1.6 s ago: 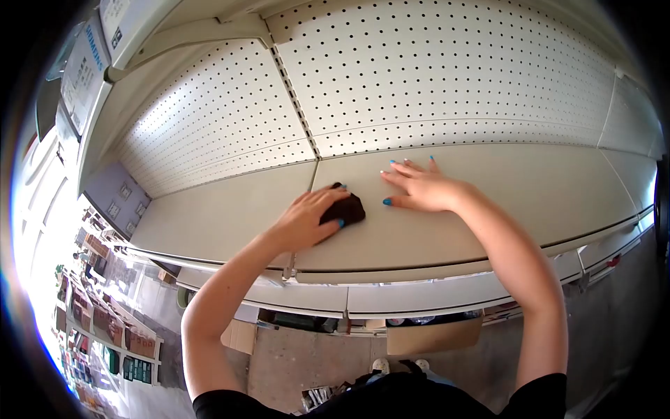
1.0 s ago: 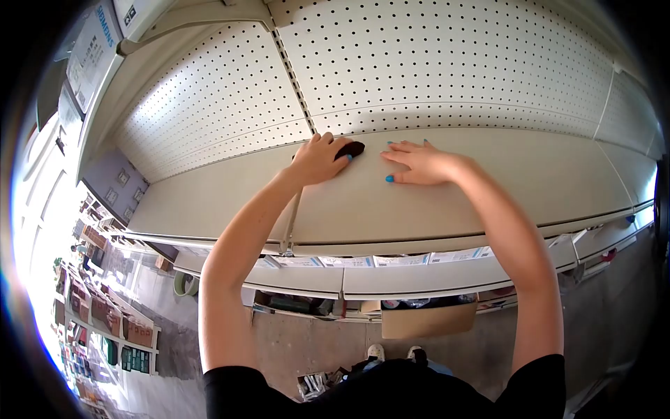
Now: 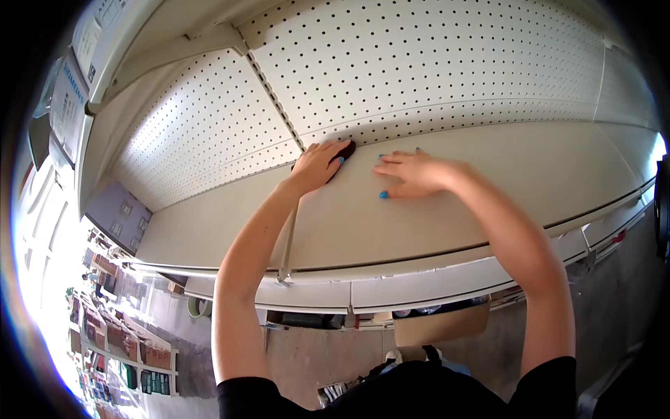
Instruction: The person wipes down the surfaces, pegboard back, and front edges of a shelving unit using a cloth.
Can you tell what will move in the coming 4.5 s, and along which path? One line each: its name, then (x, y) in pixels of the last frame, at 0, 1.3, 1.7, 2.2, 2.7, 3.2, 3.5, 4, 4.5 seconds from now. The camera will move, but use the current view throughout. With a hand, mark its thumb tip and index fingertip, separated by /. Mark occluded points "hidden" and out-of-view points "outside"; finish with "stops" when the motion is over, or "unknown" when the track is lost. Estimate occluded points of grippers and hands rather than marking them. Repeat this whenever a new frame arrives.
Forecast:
dark brown cloth: (340, 154) (348, 160) (344, 209) (360, 148) (364, 187) (373, 167) (381, 145) (396, 210) (403, 142)
left hand: (336, 162)/(346, 144) (343, 167)/(357, 151) (335, 222)/(355, 201) (356, 154)/(367, 140) (361, 195)/(379, 179) (369, 174)/(384, 159) (377, 150)/(388, 136) (384, 222)/(412, 205) (403, 146)/(415, 133)
right hand: (385, 198)/(378, 169) (406, 179)/(387, 165) (393, 182)/(386, 158) (403, 179)/(408, 150) (408, 180)/(410, 149) (406, 178)/(410, 151) (420, 168)/(412, 154) (434, 162)/(419, 154) (452, 150)/(437, 143)

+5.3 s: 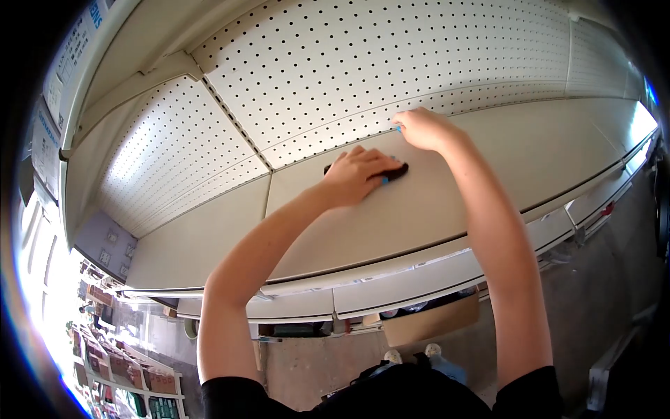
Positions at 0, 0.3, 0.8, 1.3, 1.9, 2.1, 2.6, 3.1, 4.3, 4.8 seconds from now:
dark brown cloth: (386, 172) (390, 144) (396, 149) (377, 172) (366, 157) (407, 130) (380, 167) (411, 137) (401, 147) (396, 166)
left hand: (377, 181)/(398, 166) (395, 129)/(394, 115) (348, 168)/(348, 156) (344, 171)/(351, 163) (330, 165)/(348, 159) (334, 171)/(351, 159) (344, 172)/(351, 161) (351, 176)/(355, 163) (349, 172)/(354, 160) (352, 169)/(353, 161)
right hand: (406, 125)/(399, 124) (406, 126)/(413, 140) (396, 153)/(392, 140) (382, 177)/(368, 163) (374, 161)/(368, 155) (409, 135)/(402, 126) (387, 181)/(368, 164) (414, 144)/(402, 135) (408, 152)/(391, 142) (401, 176)/(382, 172)

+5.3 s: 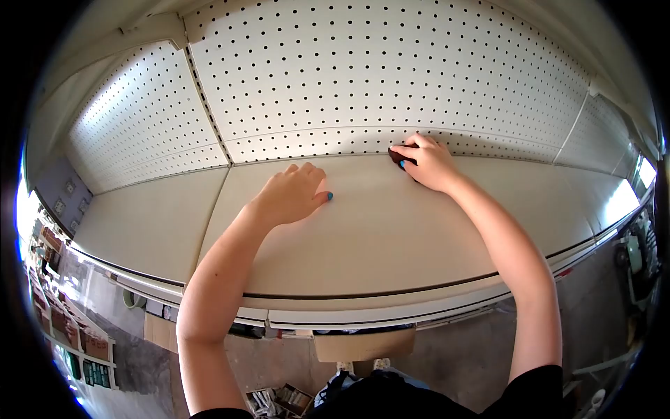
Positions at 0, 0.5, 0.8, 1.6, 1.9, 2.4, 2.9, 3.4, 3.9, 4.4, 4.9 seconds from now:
dark brown cloth: (404, 156) (370, 179) (403, 160) (396, 168) (360, 193) (383, 184) (407, 172) (418, 176) (437, 157) (429, 213) (435, 175)
left hand: (321, 195)/(320, 179) (315, 193)/(319, 179) (318, 195)/(318, 179) (324, 196)/(326, 179) (324, 194)/(324, 178) (326, 194)/(323, 182) (327, 191)/(326, 175) (364, 166)/(362, 163) (381, 181)/(377, 165) stops
right hand: (406, 161)/(393, 149) (376, 190)/(358, 177) (406, 168)/(393, 155) (398, 177)/(385, 165) (375, 200)/(354, 189) (388, 195)/(369, 183) (410, 180)/(396, 163) (425, 186)/(413, 175) (439, 165)/(429, 153) (439, 224)/(423, 209) (443, 184)/(430, 166)

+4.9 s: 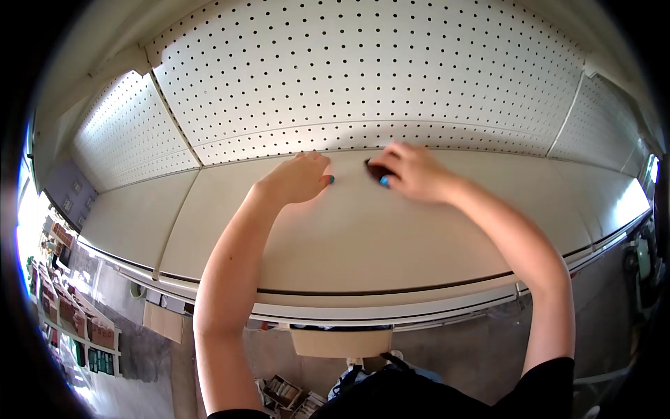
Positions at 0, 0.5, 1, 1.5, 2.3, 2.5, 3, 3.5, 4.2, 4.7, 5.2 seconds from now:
dark brown cloth: (380, 172) (412, 153) (368, 214) (396, 172) (400, 173) (376, 212) (415, 155) (424, 154) (409, 175) (398, 206) (440, 153)
left hand: (324, 179)/(324, 164) (325, 179)/(322, 167) (323, 181)/(324, 164) (344, 184)/(345, 167) (339, 184)/(345, 168) stops
right hand: (389, 181)/(374, 162) (413, 159)/(406, 142) (376, 224)/(358, 207) (401, 182)/(390, 164) (402, 186)/(389, 167) (385, 221)/(367, 205) (418, 167)/(408, 150) (427, 163)/(418, 147) (416, 185)/(402, 165) (405, 215)/(386, 197) (443, 159)/(434, 143)

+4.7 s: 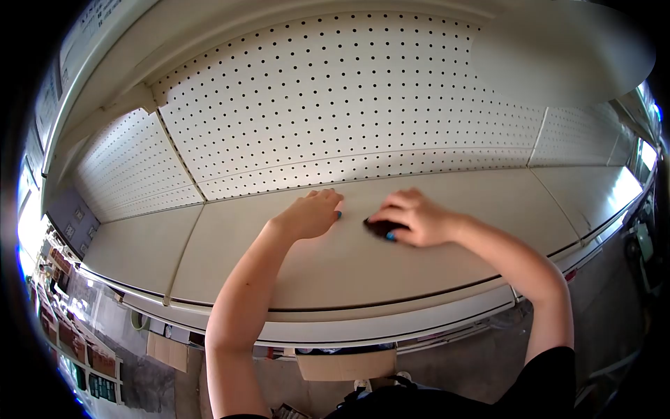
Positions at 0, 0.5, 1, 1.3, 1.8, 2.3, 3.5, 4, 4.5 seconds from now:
dark brown cloth: (386, 228) (423, 177) (392, 223) (433, 176) (391, 244) (434, 176) (457, 220) (438, 182) (457, 192)
left hand: (334, 214)/(339, 198) (333, 214)/(340, 199) (334, 214)/(340, 199) (334, 215)/(340, 199) (332, 216)/(340, 200) (349, 209)/(357, 194) (445, 230)/(461, 201) (430, 191)/(443, 176) (449, 199)/(464, 184)
right hand: (393, 236)/(375, 221) (425, 183)/(417, 169) (400, 229)/(387, 217) (436, 182)/(431, 169) (400, 251)/(387, 239) (437, 185)/(432, 167) (485, 192)/(477, 176) stops

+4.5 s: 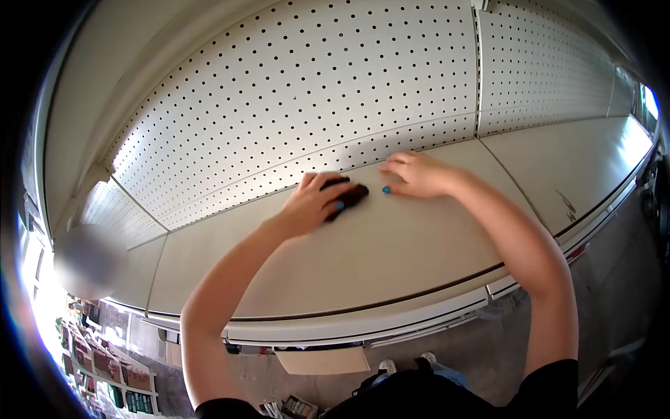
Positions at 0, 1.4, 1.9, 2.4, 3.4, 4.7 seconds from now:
dark brown cloth: (345, 196) (382, 224) (373, 172) (402, 196) (407, 162) (431, 230)
left hand: (337, 206)/(353, 185) (365, 239)/(395, 219) (365, 179)/(381, 162) (393, 207)/(410, 188) (397, 168)/(413, 152) (412, 245)/(446, 229)
right hand: (389, 188)/(384, 170) (416, 171)/(408, 160) (418, 175)/(410, 160) (431, 164)/(410, 161) (448, 160)/(432, 155) (449, 159)/(431, 157)

